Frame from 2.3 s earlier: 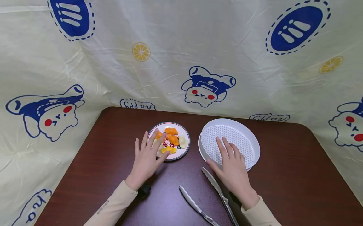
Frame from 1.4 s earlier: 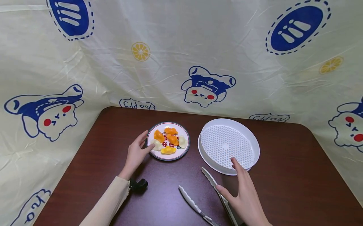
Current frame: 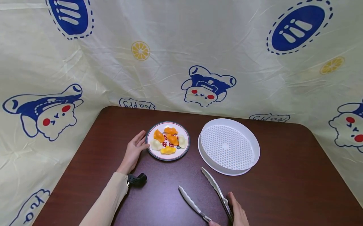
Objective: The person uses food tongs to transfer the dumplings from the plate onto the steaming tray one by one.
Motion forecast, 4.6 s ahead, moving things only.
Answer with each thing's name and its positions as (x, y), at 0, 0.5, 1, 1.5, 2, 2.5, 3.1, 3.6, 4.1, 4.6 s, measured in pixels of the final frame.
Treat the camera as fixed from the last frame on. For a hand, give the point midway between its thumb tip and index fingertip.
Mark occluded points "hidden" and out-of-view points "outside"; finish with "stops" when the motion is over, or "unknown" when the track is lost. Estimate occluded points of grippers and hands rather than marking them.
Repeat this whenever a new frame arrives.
metal food tongs with white tips: (216, 208) (216, 208) (215, 209) (215, 207) (215, 187) (207, 168) (199, 158) (194, 154) (195, 153) (204, 150)
yellow dumpling: (168, 150) (168, 150) (168, 150) (168, 150) (168, 150) (168, 150) (168, 150) (168, 150) (167, 148) (175, 141)
right hand: (225, 204) (225, 205) (221, 207) (221, 205) (223, 184) (214, 165) (205, 154) (201, 150) (203, 150) (213, 147)

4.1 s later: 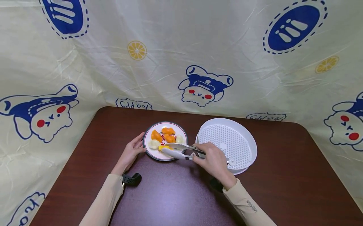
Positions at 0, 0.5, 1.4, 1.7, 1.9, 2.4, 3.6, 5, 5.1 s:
metal food tongs with white tips: (192, 153) (202, 150) (241, 145) (245, 145) (245, 144) (242, 141) (211, 147) (179, 152) (179, 151)
yellow dumpling: (164, 148) (172, 141) (212, 130) (219, 131) (219, 131) (216, 130) stops
right hand: (200, 150) (210, 147) (249, 143) (254, 142) (254, 141) (250, 139) (218, 144) (187, 149) (187, 149)

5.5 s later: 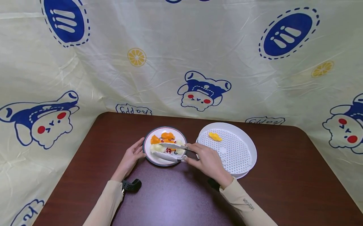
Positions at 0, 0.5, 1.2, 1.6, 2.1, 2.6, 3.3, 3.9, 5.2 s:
metal food tongs with white tips: (183, 154) (211, 149) (240, 149) (248, 150) (253, 151) (252, 151) (240, 150) (212, 154) (198, 153)
white dumpling: (157, 148) (185, 137) (213, 134) (222, 135) (229, 136) stops
right hand: (192, 151) (220, 145) (248, 147) (256, 148) (262, 150) (261, 150) (250, 148) (220, 151) (206, 152)

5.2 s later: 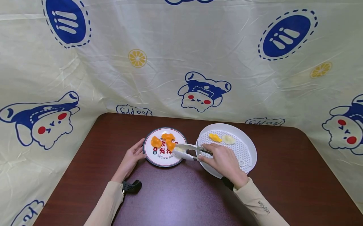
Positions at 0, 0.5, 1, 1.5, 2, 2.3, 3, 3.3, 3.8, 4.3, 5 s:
metal food tongs with white tips: (199, 154) (198, 155) (208, 149) (227, 149) (245, 154) (254, 157) (259, 159) (258, 159) (249, 156) (225, 152) (201, 152)
white dumpling: (179, 149) (178, 151) (187, 142) (204, 140) (222, 143) (231, 147) (237, 150) (238, 151) (237, 154) stops
right hand: (206, 152) (206, 153) (215, 146) (235, 146) (252, 151) (261, 154) (265, 157) (264, 158) (256, 154) (233, 150) (209, 150)

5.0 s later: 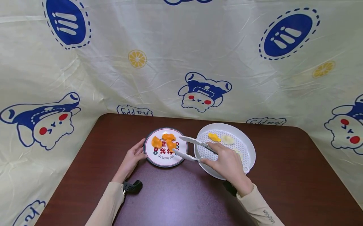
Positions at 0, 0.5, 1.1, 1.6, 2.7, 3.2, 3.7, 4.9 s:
metal food tongs with white tips: (201, 153) (192, 153) (190, 154) (192, 153) (217, 151) (228, 152) stops
orange dumpling: (171, 146) (171, 146) (171, 146) (170, 144) (192, 138) (204, 138) (207, 138) (208, 143)
right hand: (210, 151) (199, 151) (197, 152) (199, 151) (226, 148) (237, 149) stops

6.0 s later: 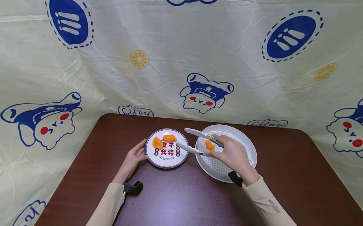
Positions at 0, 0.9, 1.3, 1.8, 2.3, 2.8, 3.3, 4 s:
metal food tongs with white tips: (206, 146) (191, 141) (189, 141) (190, 143) (202, 143) (222, 148) (240, 157) (248, 162)
orange dumpling: (170, 138) (170, 138) (170, 138) (169, 139) (178, 136) (196, 139) (212, 144) (223, 150)
right hand: (215, 143) (199, 139) (196, 139) (198, 140) (211, 141) (231, 146) (248, 153) (256, 159)

